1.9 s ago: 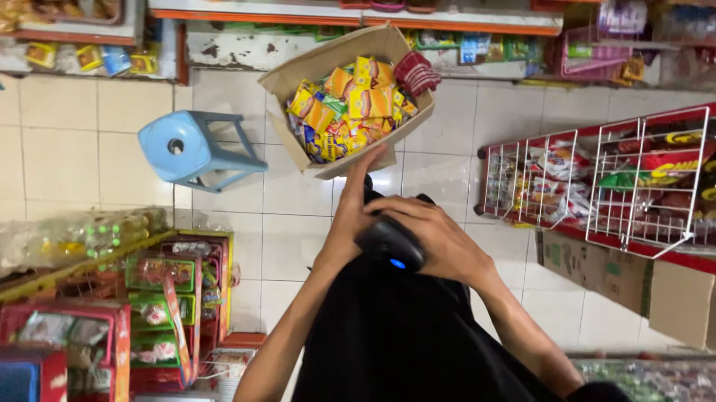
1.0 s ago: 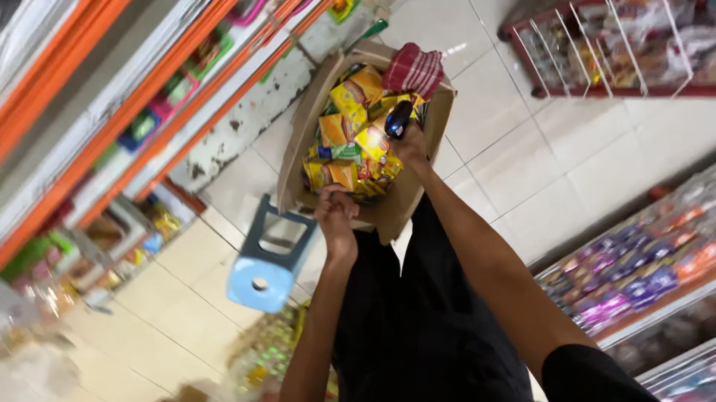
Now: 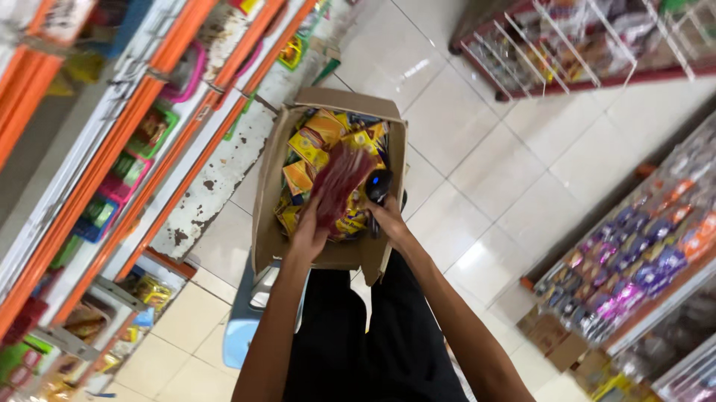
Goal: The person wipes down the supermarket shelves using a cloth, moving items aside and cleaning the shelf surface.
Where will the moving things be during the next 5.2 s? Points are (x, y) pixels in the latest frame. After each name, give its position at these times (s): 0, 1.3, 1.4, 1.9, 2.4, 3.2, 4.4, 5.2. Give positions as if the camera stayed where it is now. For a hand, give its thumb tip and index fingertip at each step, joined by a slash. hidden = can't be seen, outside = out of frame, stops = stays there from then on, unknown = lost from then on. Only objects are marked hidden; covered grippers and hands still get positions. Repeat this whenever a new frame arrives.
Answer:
red striped cloth: (341, 184) outside outside outside outside hidden outside outside
black barcode scanner: (378, 185) (292, 294) stops
left hand: (320, 193)/(327, 183) outside outside outside outside unknown
right hand: (363, 201)/(362, 202) outside outside outside outside outside unknown

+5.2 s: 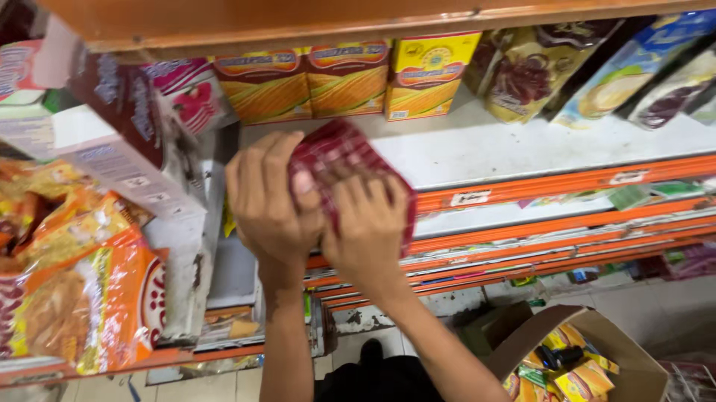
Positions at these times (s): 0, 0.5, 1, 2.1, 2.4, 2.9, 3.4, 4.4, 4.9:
red striped cloth: (352, 173) (362, 160) (470, 143) (423, 162) (547, 146) (372, 162) (647, 145) (595, 188) (625, 163)
left hand: (304, 165)/(295, 135) (273, 196)/(256, 143) (305, 158)/(292, 139) (348, 184)/(310, 144) (320, 163)/(302, 156) (326, 171)/(315, 147) (530, 157)/(534, 143) (557, 100)/(556, 94) (552, 95)/(548, 86)
right hand: (328, 217)/(332, 181) (342, 188)/(350, 162) (454, 165)/(462, 150) (414, 189)/(423, 178) (547, 164)/(544, 145) (363, 195)/(364, 162) (647, 172)/(638, 140) (629, 199)/(584, 192) (680, 157)/(642, 155)

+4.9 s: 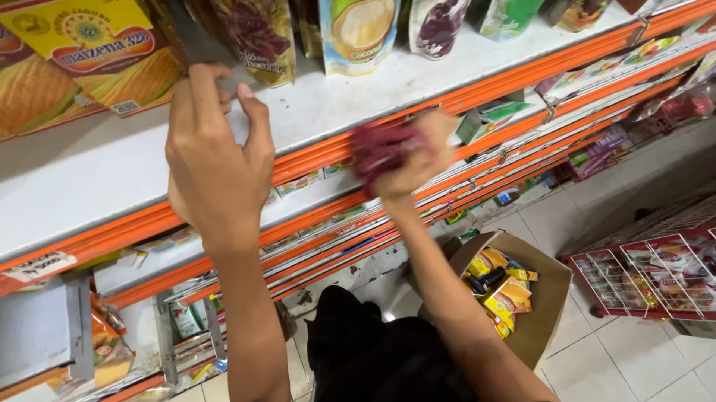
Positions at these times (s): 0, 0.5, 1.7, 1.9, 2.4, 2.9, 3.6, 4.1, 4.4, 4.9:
red striped cloth: (388, 152) (386, 174) (405, 185) (392, 193) (504, 163) (435, 196) (468, 180) (395, 186) (502, 146) (372, 189)
left hand: (238, 97)/(226, 86) (244, 122)/(242, 117) (284, 161)/(286, 154) (281, 156)/(284, 152) (279, 164)/(276, 156) (277, 167)/(273, 156) (274, 155)/(276, 150) (282, 141)/(283, 143) (282, 139)/(284, 143) (289, 142)/(287, 145)
right hand: (426, 140)/(413, 137) (407, 185)/(392, 172) (460, 178)/(417, 173) (434, 179)/(403, 188) (572, 144)/(529, 160) (505, 189)/(440, 193) (526, 165)/(488, 177) (445, 171)/(405, 181) (572, 130)/(529, 144) (404, 179)/(385, 186)

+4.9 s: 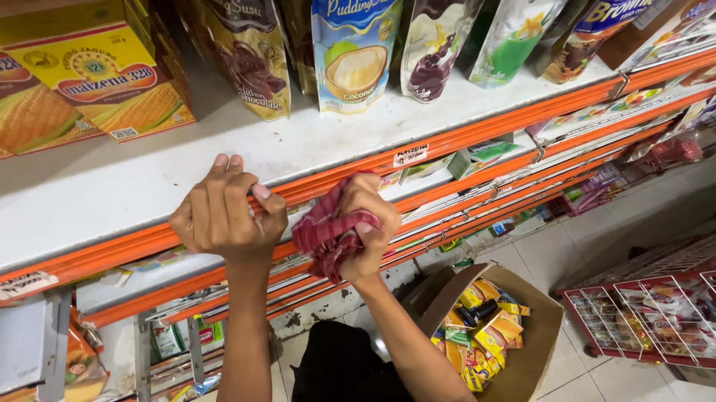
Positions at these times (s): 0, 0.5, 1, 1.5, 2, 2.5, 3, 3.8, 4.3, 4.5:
red striped cloth: (332, 229) (432, 191) (452, 224) (399, 185) (393, 108) (336, 133) outside (123, 223) (378, 302) (472, 365)
left hand: (249, 177)/(250, 178) (261, 174)/(261, 175) (250, 168)/(254, 169) (253, 160)/(254, 163) (251, 165)/(250, 165) (259, 209)/(255, 191) outside (178, 261)/(147, 210) (379, 312)/(366, 280) (478, 330)/(469, 344)
right hand: (361, 223)/(350, 223) (480, 181)/(455, 189) (502, 230)/(467, 223) (425, 192)/(411, 186) (411, 143)/(429, 116) (315, 180)/(334, 148) outside (242, 300)/(258, 262) (393, 352)/(393, 338) (489, 372)/(487, 349)

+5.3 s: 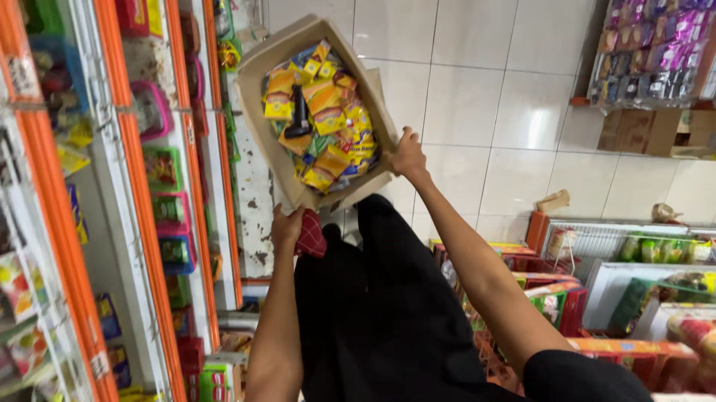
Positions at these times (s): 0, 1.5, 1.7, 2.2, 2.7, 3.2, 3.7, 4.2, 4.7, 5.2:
red striped cloth: (310, 234) (323, 209) (279, 327) hidden hidden hidden hidden hidden hidden hidden
cardboard box of yellow packets: (319, 115) (398, 227) stops
left hand: (307, 207)/(278, 202) (287, 203)/(270, 171) (278, 333)/(239, 282) unknown
right hand: (383, 153)/(406, 128) (338, 180)/(328, 179) (299, 341)/(284, 314) unknown

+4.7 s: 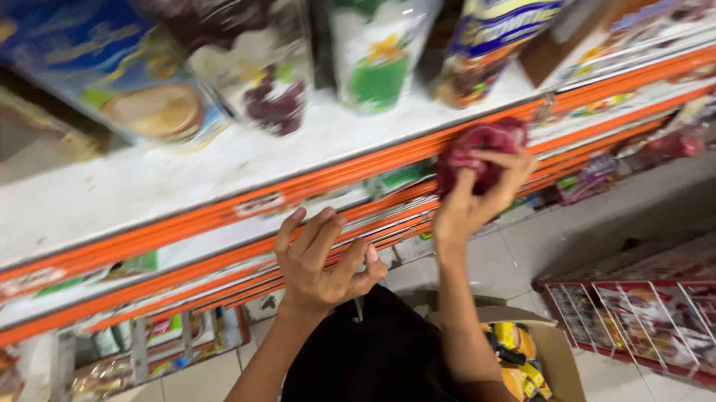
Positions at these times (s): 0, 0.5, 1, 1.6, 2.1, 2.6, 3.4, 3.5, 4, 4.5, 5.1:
red striped cloth: (481, 154) (503, 150) (533, 159) (514, 157) (461, 189) (315, 222) (68, 259) (32, 268) (21, 269) (69, 270) (30, 281)
left hand: (367, 249)/(357, 247) (422, 174)/(415, 170) (434, 214)/(430, 214) (422, 195)/(417, 176) (389, 232)/(384, 233) (274, 235)/(263, 221) (51, 320)/outside (13, 325)/outside outside outside outside
right hand: (467, 160)/(477, 155) (480, 167)/(487, 159) (502, 166)/(520, 167) (488, 162)/(506, 163) (433, 201)/(451, 197) (301, 228)/(312, 223) (70, 290)/(40, 274) (48, 309)/outside (18, 292)/outside (66, 290)/(49, 277) (33, 298)/(6, 283)

